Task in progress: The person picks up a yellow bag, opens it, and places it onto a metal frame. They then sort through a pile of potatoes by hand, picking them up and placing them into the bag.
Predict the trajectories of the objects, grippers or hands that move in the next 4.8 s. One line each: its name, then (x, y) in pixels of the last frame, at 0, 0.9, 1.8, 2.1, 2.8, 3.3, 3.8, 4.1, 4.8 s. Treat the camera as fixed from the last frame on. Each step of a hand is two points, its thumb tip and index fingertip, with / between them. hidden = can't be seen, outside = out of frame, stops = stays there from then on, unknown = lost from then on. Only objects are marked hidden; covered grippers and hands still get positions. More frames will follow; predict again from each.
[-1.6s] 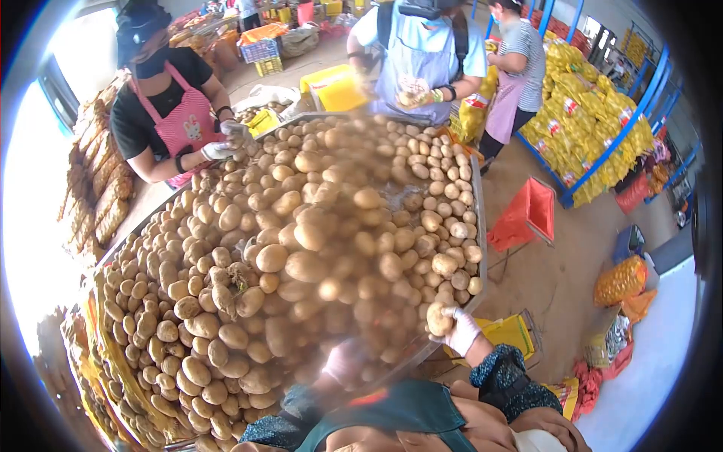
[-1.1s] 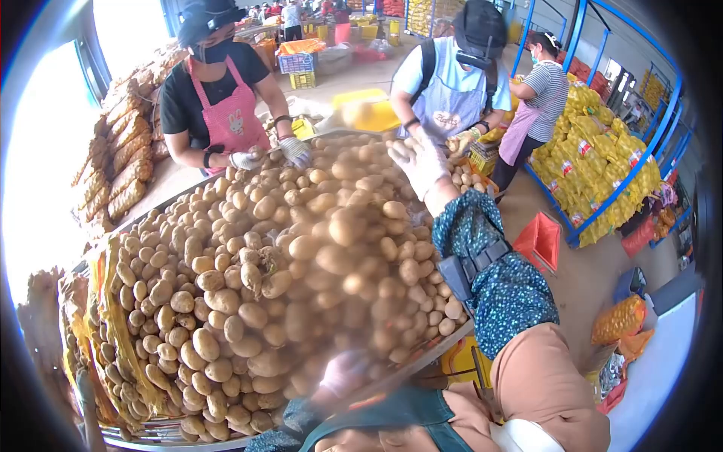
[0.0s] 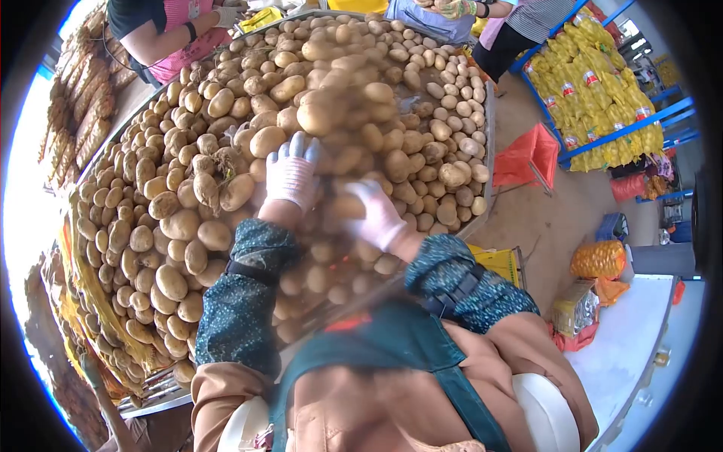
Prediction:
large oblong potato: hidden (317, 208) (350, 245) (349, 240) (361, 229) stops
round brown potato: (343, 210) (400, 169) (500, 293) hidden hidden hidden hidden hidden hidden
pale oval potato: hidden hidden hidden (460, 177) (408, 176) (349, 210) (341, 223) (341, 224) (411, 240)
smooth golden potato: hidden hidden hidden hidden hidden hidden (386, 145) (396, 164) (433, 235)
tan oval potato: hidden hidden hidden hidden hidden (412, 135) (409, 165) (405, 196) (442, 270)
left hand: (314, 178)/(314, 141) (322, 208)/(330, 194) (339, 227)/(359, 227) (365, 242)/(351, 227) (359, 203)/(361, 194) (339, 191)/(351, 190) (329, 197)/(343, 197) (321, 197)/(338, 197) (414, 235)/(411, 224)
right hand: (345, 217)/(346, 189) (407, 173)/(401, 163) (508, 278)/(502, 281) (455, 194)/(458, 179) (409, 180)/(412, 166) (404, 141)/(410, 123) (383, 154)/(387, 133) (404, 172)/(401, 158) (454, 242)/(413, 237)

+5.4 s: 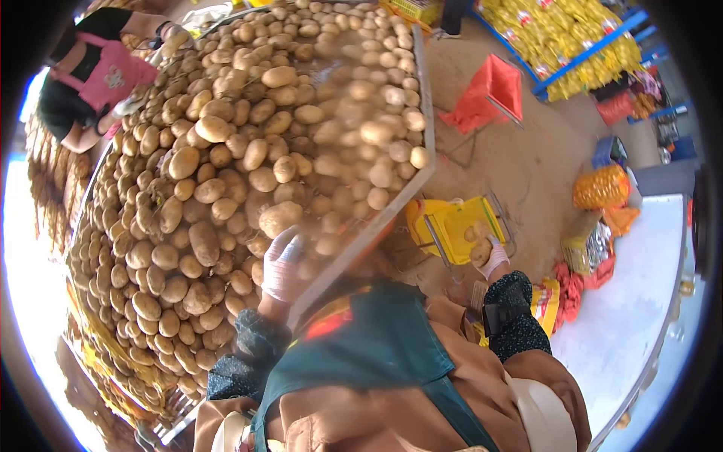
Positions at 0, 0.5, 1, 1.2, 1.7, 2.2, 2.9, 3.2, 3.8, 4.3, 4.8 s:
tan oblong potato: hidden hidden hidden hidden (281, 121) (251, 147) (236, 201) (242, 200) (392, 232) (467, 232) hidden
smooth golden potato: hidden hidden hidden hidden (241, 86) (241, 86) (292, 110) (266, 181) (435, 233) (487, 246) hidden
small brown potato: hidden hidden hidden hidden hidden hidden (331, 131) (321, 204) (415, 265) (477, 260) hidden
left hand: (297, 239)/(299, 227) (252, 233)/(253, 222) (223, 218)/(230, 208) (232, 211)/(238, 201) (235, 196)/(242, 187) (224, 179)/(233, 172) (211, 197)/(238, 183) (221, 197)/(249, 176) (387, 258)/(382, 219) (373, 253)/(371, 236) (257, 258)/(259, 241)
right hand: (485, 231)/(473, 230) (322, 128)/(319, 113) (297, 98)/(299, 87) (289, 107)/(303, 98) (293, 109)/(296, 111) (250, 164)/(252, 133) (307, 113)/(311, 103) (312, 170)/(292, 177) (444, 220)/(399, 213) (499, 248)/(482, 241) (316, 144)/(312, 134)

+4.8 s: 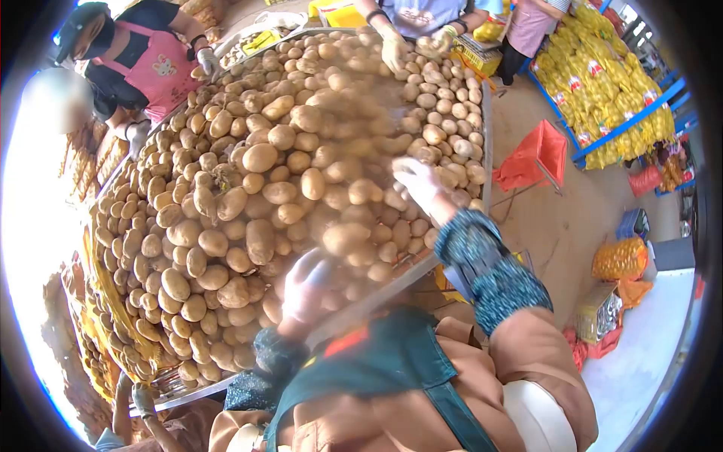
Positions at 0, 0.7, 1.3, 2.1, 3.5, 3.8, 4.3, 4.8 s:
elongated golden potato: hidden (335, 186) (294, 241) (286, 255) (454, 287) (510, 330) hidden hidden
tan oval potato: hidden hidden hidden (337, 113) (468, 289) (494, 302) hidden hidden
small brown potato: hidden hidden hidden hidden (476, 311) (514, 309) hidden hidden
left hand: (329, 268)/(331, 253) (293, 205)/(316, 200) (277, 222)/(296, 218) (273, 231)/(293, 224) (465, 257)/(469, 262) (504, 279)/(497, 273) (351, 246)/(336, 218) (346, 257)/(328, 222)
right hand: (397, 175)/(394, 165) (339, 197)/(346, 169) (329, 139)/(341, 126) (344, 121)/(350, 105) (492, 276)/(453, 267) (529, 302)/(508, 297) (511, 278)/(502, 280) (369, 222)/(355, 199)

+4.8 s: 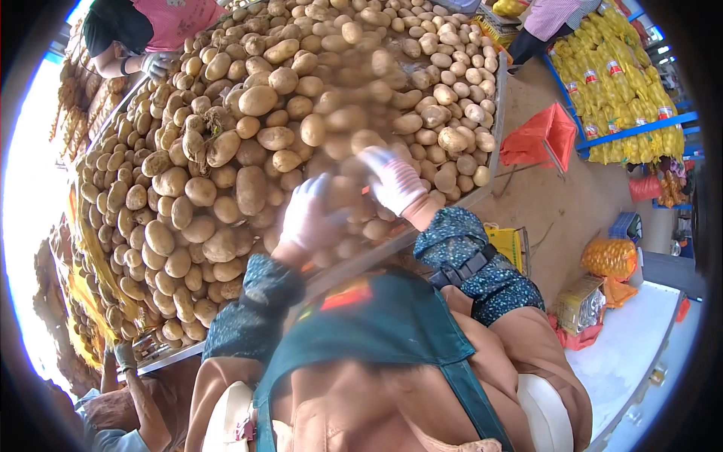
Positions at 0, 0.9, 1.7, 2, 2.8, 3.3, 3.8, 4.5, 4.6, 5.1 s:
pale oval potato: hidden (308, 193) (386, 151) (400, 162) hidden hidden hidden hidden hidden hidden
round brown potato: (367, 144) (377, 161) hidden hidden (490, 68) (466, 50) hidden hidden hidden hidden
left hand: (344, 212)/(327, 173) (290, 178)/(317, 176) (356, 126)/(372, 126) (378, 143)/(364, 130) (324, 149)/(342, 143) (319, 155)/(337, 148) (345, 135)/(358, 137) (306, 218)/(298, 203) (277, 209)/(271, 195) (243, 233)/(216, 219)
right hand: (372, 177)/(359, 150) (372, 177)/(382, 146) (401, 139)/(375, 143) (416, 133)/(385, 138) (506, 56)/(496, 58) (478, 41)/(470, 41) (362, 155)/(359, 139) outside (316, 54)/(319, 38) (402, 189)/(406, 158)

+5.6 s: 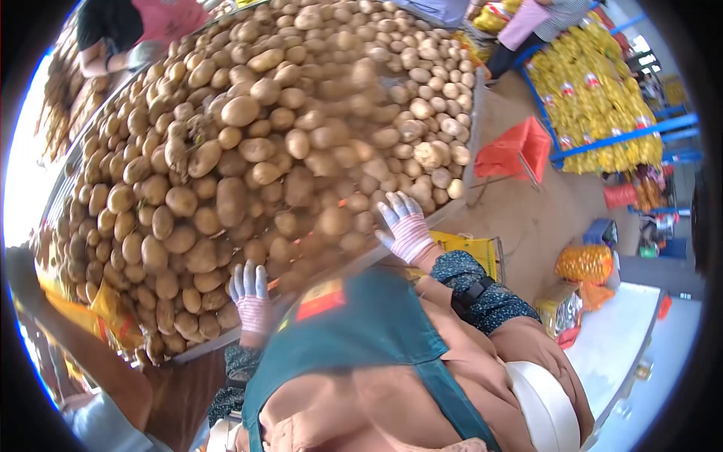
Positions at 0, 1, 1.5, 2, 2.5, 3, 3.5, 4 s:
rough elongated potato: hidden hidden hidden hidden hidden (278, 136) (310, 56) hidden
left hand: (288, 295)/(260, 267) (316, 251)/(307, 220) (280, 237)/(263, 212) (279, 234)/(265, 211) (188, 174)/(175, 159) (244, 169)/(210, 145) (240, 199)/(227, 183) (183, 175)/(179, 151)
right hand: (380, 232)/(384, 200) (379, 191)/(392, 155) (380, 117)/(378, 99) (364, 24)/(364, 23) (297, 160)/(284, 130) (284, 186)/(264, 138) (318, 64)/(319, 66) (203, 129)/(181, 123)

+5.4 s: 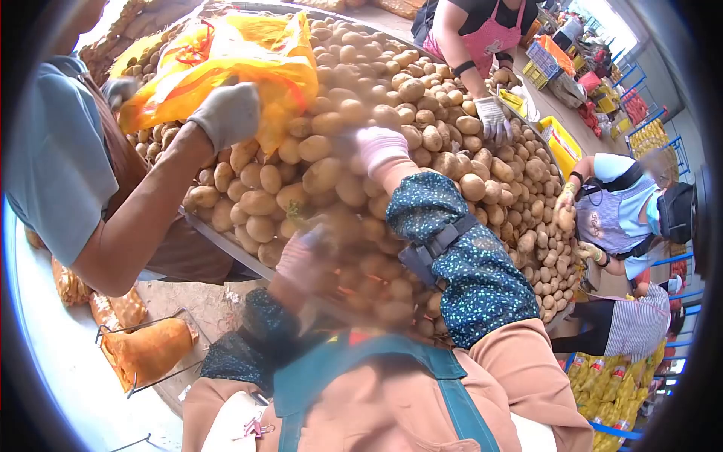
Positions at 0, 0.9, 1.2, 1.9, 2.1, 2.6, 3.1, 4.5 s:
clump of plant debris: (300, 217) (343, 223) (330, 261) hidden hidden hidden hidden hidden
small round potato: hidden hidden hidden (417, 280) (425, 282) (448, 275) hidden hidden
left hand: (319, 227)/(323, 219) (362, 230)/(369, 233) (320, 231)/(334, 235) (265, 345)/(263, 340) (281, 318)/(279, 308) (291, 312)/(282, 300) (411, 227)/(419, 207) (445, 222)/(455, 241)
right hand: (363, 150)/(364, 143) (378, 269)/(378, 256) (362, 286)/(359, 247) (406, 284)/(415, 268) (413, 285)/(420, 272) (436, 284)/(449, 264) (436, 287)/(444, 267) (480, 279)/(465, 263)

